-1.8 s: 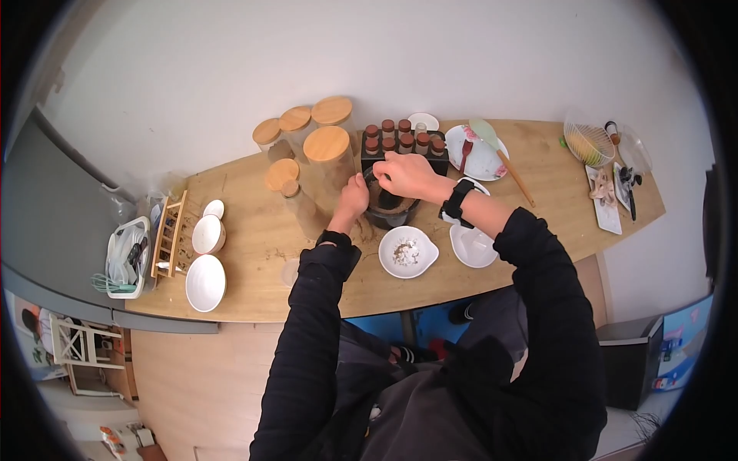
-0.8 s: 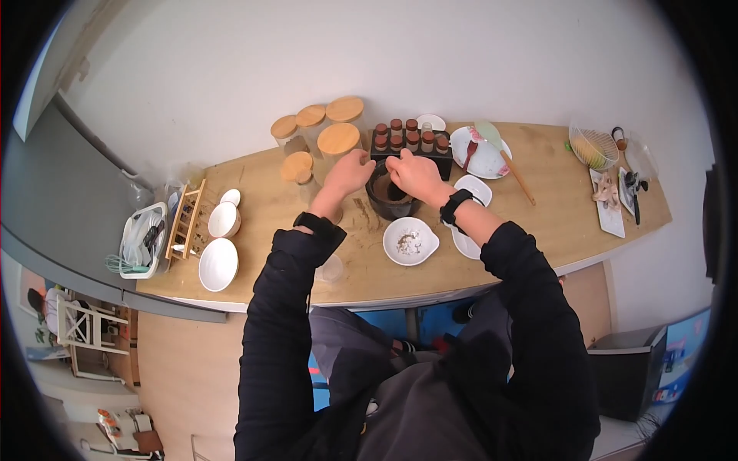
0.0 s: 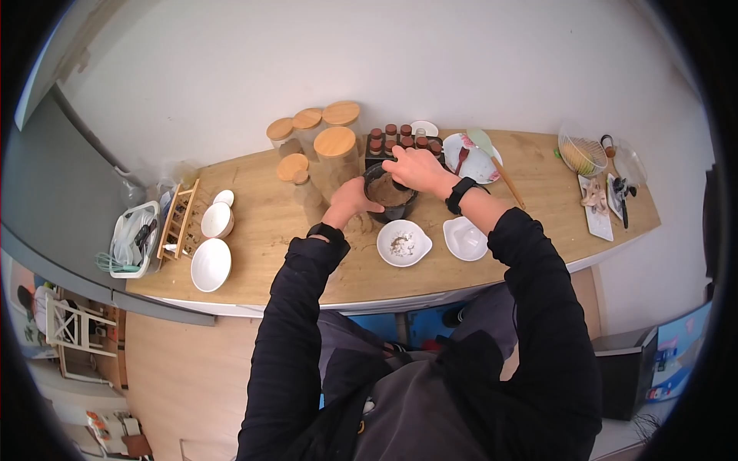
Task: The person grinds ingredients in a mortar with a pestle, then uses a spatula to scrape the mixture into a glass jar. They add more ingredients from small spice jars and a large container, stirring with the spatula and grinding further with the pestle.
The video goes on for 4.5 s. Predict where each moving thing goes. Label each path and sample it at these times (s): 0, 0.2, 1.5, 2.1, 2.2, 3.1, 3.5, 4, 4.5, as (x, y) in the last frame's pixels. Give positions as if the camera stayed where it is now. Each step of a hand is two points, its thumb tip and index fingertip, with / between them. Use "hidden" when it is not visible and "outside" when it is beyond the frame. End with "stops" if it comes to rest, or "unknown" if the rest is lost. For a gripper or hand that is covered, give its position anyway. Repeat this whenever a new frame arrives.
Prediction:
left hand: (380, 210)/(365, 189) (378, 211)/(364, 189) (375, 211)/(364, 187) (376, 211)/(370, 182) (376, 210)/(371, 182) (374, 211)/(365, 189) (373, 211)/(371, 186) (374, 211)/(370, 187) (386, 172)/(378, 177)

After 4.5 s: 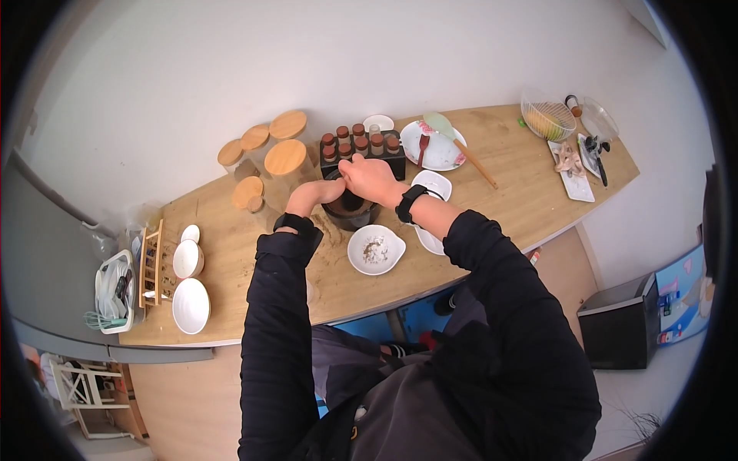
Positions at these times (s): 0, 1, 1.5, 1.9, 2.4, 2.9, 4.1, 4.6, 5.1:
dark stone pestle: (351, 192) (346, 193) (352, 188) (351, 190) (357, 183) (349, 186) (348, 175) (347, 186) (344, 190)

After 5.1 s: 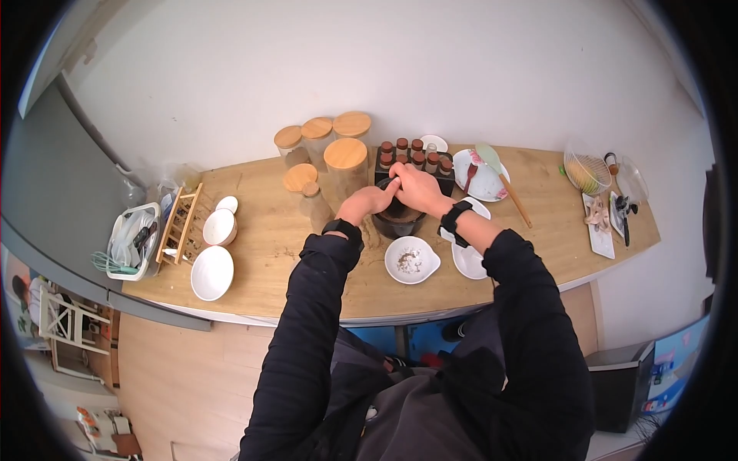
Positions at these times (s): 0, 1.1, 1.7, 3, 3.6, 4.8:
dark stone pestle: (397, 197) (395, 198) (400, 200) (393, 179) (402, 186) (412, 199)
left hand: (399, 176)/(379, 198) (392, 178)/(375, 200) (385, 212)/(376, 202) (405, 167)/(382, 166) (409, 179)/(392, 170) (419, 194)/(407, 180)
right hand: (397, 183)/(397, 173) (397, 186)/(399, 183) (398, 199)/(401, 182) (400, 226)/(429, 188) (424, 198)/(415, 210) (423, 196)/(424, 205)

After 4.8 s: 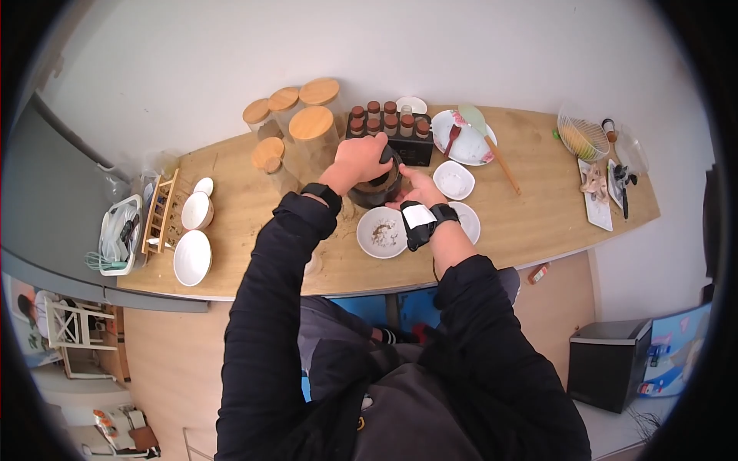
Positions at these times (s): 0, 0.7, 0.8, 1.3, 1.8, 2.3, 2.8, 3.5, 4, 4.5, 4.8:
dark stone pestle: (382, 167) (376, 157) (381, 162) (377, 167) (374, 166) (379, 160) (365, 162) (377, 164) (378, 165) (373, 164) (380, 161)
left hand: (389, 161)/(376, 146) (384, 153)/(372, 140) (387, 156)/(376, 143) (384, 161)/(374, 148) (383, 160)/(375, 146) (386, 156)/(375, 141) (374, 154)/(359, 141) (385, 160)/(372, 146) (388, 159)/(374, 146) (382, 156)/(367, 144) (387, 152)/(374, 140)

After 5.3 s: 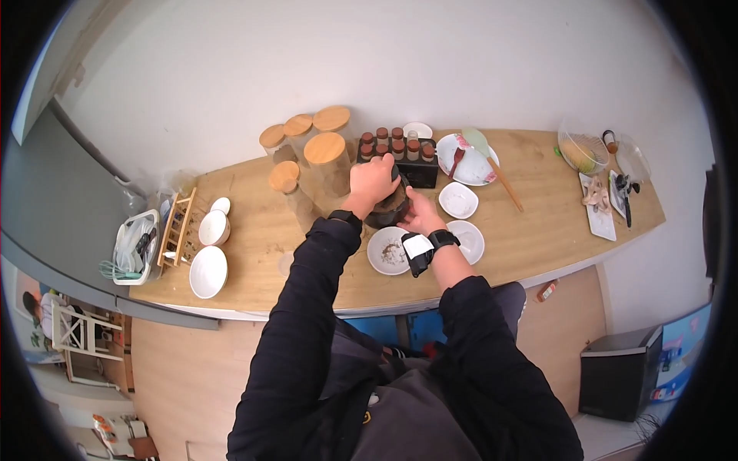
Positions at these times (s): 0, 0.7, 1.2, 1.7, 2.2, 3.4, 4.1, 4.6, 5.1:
dark stone pestle: (390, 183) (378, 187) (390, 187) (385, 187) (382, 184) (367, 165) (391, 181) stops
left hand: (396, 177)/(383, 166) (383, 177)/(368, 169) (396, 183)/(384, 170) (392, 180)/(380, 169) (386, 175)/(372, 166) (379, 157)/(357, 158) (400, 179)/(389, 166) stops

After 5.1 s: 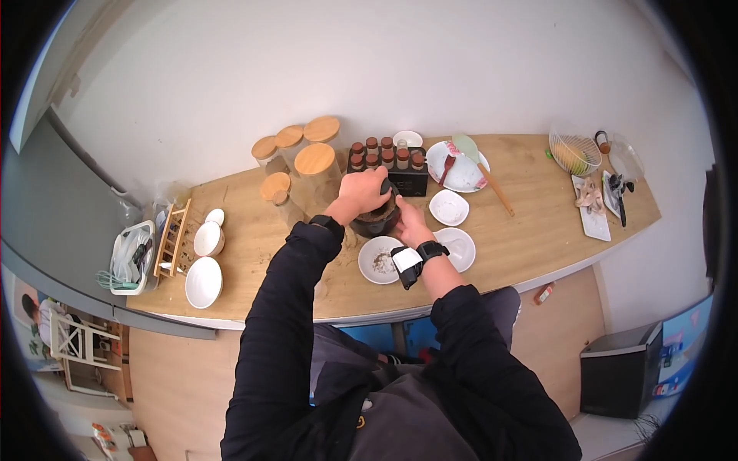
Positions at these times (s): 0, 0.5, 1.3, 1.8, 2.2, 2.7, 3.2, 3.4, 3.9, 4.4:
left hand: (387, 190)/(378, 178) (386, 188)/(375, 176) (382, 190)/(371, 179) (390, 191)/(382, 181) (378, 190)/(370, 181) (381, 205)/(375, 192) (386, 190)/(376, 179) (378, 191)/(368, 180) (386, 197)/(378, 185) (376, 183)/(363, 177)

